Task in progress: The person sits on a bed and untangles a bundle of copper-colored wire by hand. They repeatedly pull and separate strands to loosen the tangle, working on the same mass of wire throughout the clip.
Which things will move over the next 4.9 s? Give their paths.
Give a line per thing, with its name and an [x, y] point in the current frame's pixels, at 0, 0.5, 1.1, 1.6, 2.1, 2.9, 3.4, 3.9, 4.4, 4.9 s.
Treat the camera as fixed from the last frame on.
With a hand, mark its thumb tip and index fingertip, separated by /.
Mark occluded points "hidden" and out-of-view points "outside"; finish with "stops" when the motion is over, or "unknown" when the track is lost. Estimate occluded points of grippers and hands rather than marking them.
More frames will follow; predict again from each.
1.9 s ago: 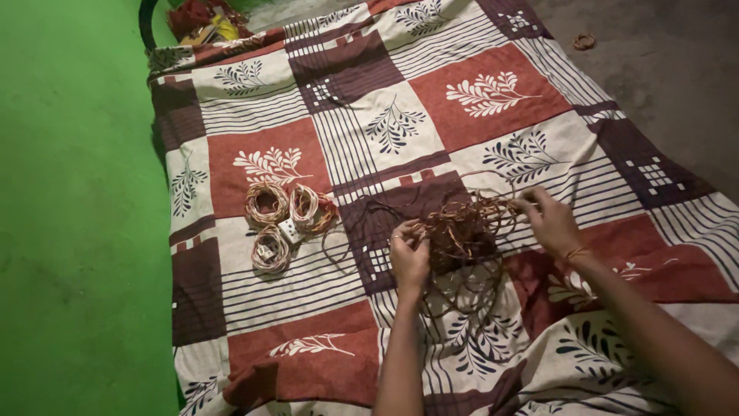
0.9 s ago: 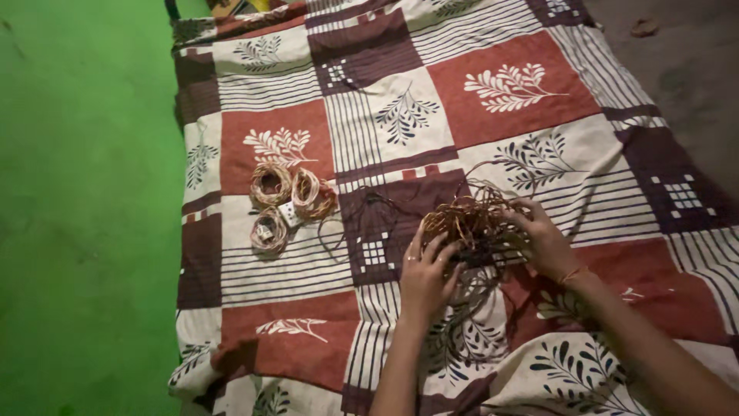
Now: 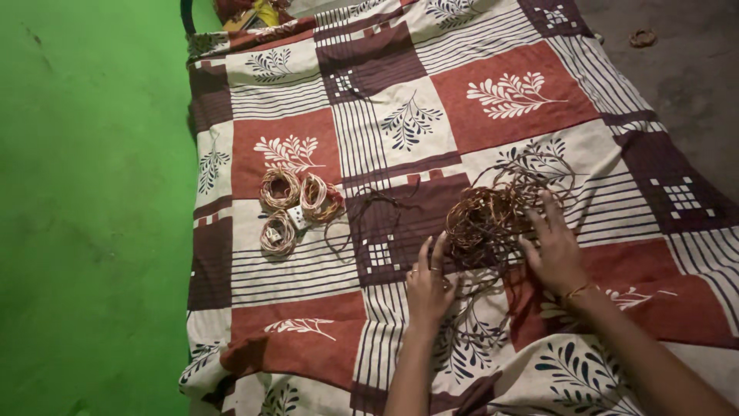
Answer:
tangled copper and dark brown wire bundle: [494, 220] [509, 208] [506, 212] [503, 214] [502, 216] [513, 232] [514, 230] [510, 226] [511, 224] [498, 226]
left hand: [460, 275]/[439, 235] [401, 259]/[395, 228] [491, 280]/[477, 250] [482, 279]/[456, 249] [420, 240]/[406, 230] [403, 235]/[390, 231] [466, 270]/[457, 256] [418, 265]/[414, 249] [400, 254]/[388, 234] [494, 286]/[488, 254]
right hand: [521, 239]/[528, 207] [563, 217]/[570, 205] [545, 242]/[544, 207] [527, 236]/[528, 210] [525, 239]/[521, 220] [558, 202]/[568, 189] [482, 262]/[487, 233] [523, 213]/[520, 204] [567, 195]/[568, 190] [519, 242]/[516, 225]

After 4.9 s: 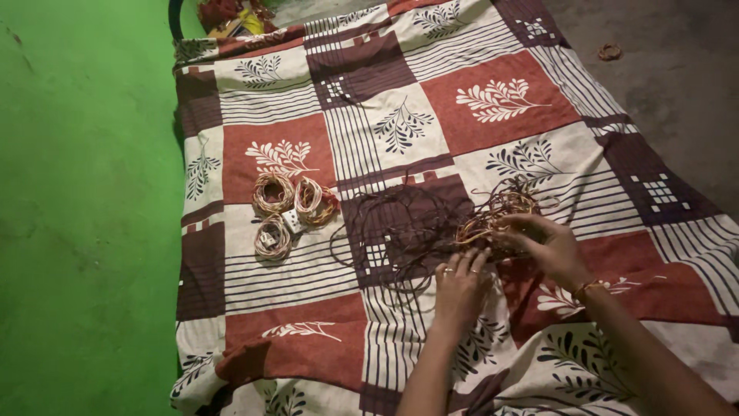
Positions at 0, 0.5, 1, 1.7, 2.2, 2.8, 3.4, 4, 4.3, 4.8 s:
tangled copper and dark brown wire bundle: [491, 223] [492, 224] [490, 226] [491, 226] [488, 230] [490, 226] [489, 229] [500, 225] [500, 237] [496, 236]
left hand: [490, 281]/[483, 250] [487, 279]/[475, 247] [495, 264]/[469, 264] [479, 257]/[467, 253] [456, 254]/[445, 253] [503, 278]/[504, 254] [486, 269]/[490, 252] [496, 254]/[495, 243] [470, 243]/[476, 236] [481, 250]/[476, 239]
right hand: [512, 237]/[508, 221] [533, 260]/[530, 241] [504, 277]/[499, 262] [512, 256]/[511, 246] [526, 251]/[519, 245] [519, 254]/[518, 243] [520, 260]/[518, 250] [527, 265]/[519, 235] [515, 252]/[515, 233] [507, 259]/[509, 241]

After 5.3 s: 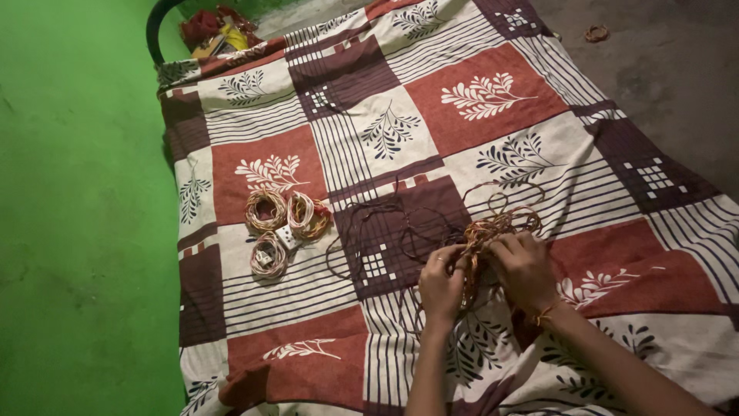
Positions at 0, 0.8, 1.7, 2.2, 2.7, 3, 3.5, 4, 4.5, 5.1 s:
tangled copper and dark brown wire bundle: [479, 243] [474, 246] [466, 245] [470, 249] [469, 252] [476, 252] [474, 252] [470, 262] [463, 257] [463, 259]
left hand: [464, 259]/[461, 246] [445, 250]/[442, 250] [428, 248]/[427, 244] [424, 260]/[418, 238] [428, 245]/[418, 234] [485, 283]/[457, 241] [451, 259]/[450, 247] [472, 290]/[464, 255] [461, 275]/[464, 270] [462, 269]/[459, 264]
right hand: [485, 256]/[487, 244] [498, 261]/[495, 249] [536, 242]/[522, 241] [499, 287]/[486, 274] [480, 224]/[473, 205] [480, 249]/[476, 227] [493, 271]/[487, 231] [498, 280]/[487, 259] [490, 285]/[483, 270] [488, 237]/[483, 233]

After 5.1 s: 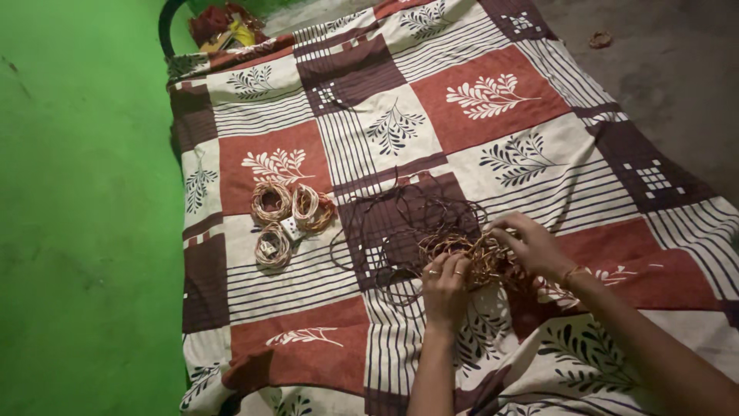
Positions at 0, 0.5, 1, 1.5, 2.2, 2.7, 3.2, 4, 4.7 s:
tangled copper and dark brown wire bundle: [471, 257] [473, 258] [461, 253] [473, 256] [468, 259] [465, 249] [469, 249] [464, 242] [463, 253]
left hand: [469, 266]/[467, 261] [467, 267]/[470, 263] [474, 270]/[474, 265] [469, 269]/[471, 264] [452, 271]/[457, 256] [444, 271]/[446, 245] [453, 268]/[458, 263] [459, 269]/[465, 247] [429, 245]/[426, 251]
right hand: [496, 235]/[492, 232] [526, 220]/[515, 212] [485, 261]/[483, 248] [578, 195]/[571, 192] [575, 219]/[569, 222] [541, 236]/[534, 230] [509, 255]/[506, 245] [475, 261]/[477, 252] [475, 270]/[469, 269]

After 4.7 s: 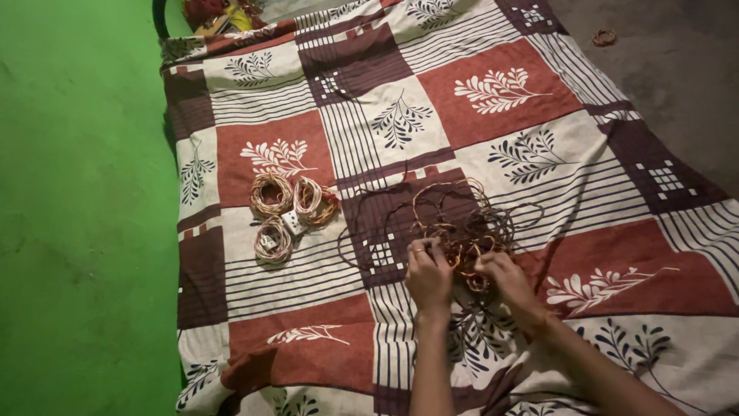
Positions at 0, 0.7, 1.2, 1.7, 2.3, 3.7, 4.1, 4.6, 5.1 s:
left hand: [437, 241]/[433, 246] [475, 256]/[474, 240] [455, 250]/[448, 235] [449, 260]/[447, 232] [461, 256]/[451, 237] [460, 253]/[452, 243] [458, 253]/[452, 245] [436, 244]/[431, 245] [423, 240]/[423, 240]
right hand: [481, 266]/[474, 264] [489, 262]/[483, 258] [540, 239]/[521, 257] [542, 234]/[524, 229] [526, 226]/[527, 218] [498, 248]/[486, 235] [489, 252]/[478, 237] [560, 203]/[558, 194] [496, 281]/[498, 270]

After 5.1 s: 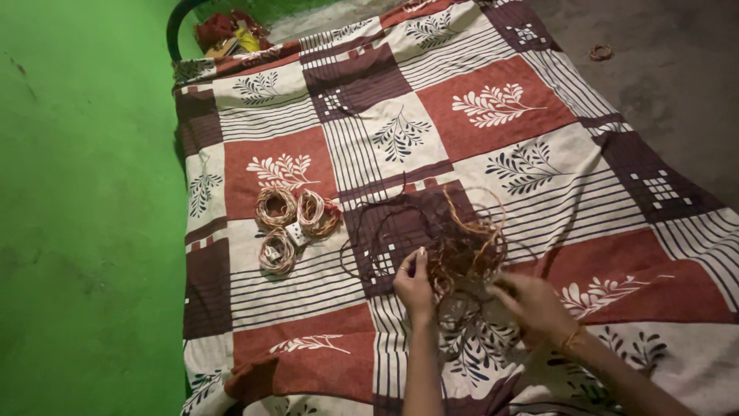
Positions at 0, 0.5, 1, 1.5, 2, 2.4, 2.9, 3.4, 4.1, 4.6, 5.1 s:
tangled copper and dark brown wire bundle: [469, 252] [481, 240] [487, 235] [480, 235] [475, 237] [470, 238] [474, 243] stops
left hand: [421, 251]/[421, 251] [449, 256]/[454, 250] [458, 255]/[459, 245] [472, 262]/[459, 249] [468, 261]/[458, 252] [457, 256]/[448, 250] [455, 258]/[440, 231] [457, 266]/[458, 243] [452, 266]/[453, 243] [456, 268]/[455, 251] [460, 266]/[461, 249]
right hand: [493, 292]/[494, 281] [508, 262]/[504, 248] [503, 262]/[512, 234] [505, 274]/[504, 238] [488, 264]/[491, 251] [484, 263]/[487, 253] [492, 281]/[493, 267] [503, 287]/[499, 290] [487, 273]/[484, 270] [516, 248]/[516, 238] [485, 260]/[480, 248]

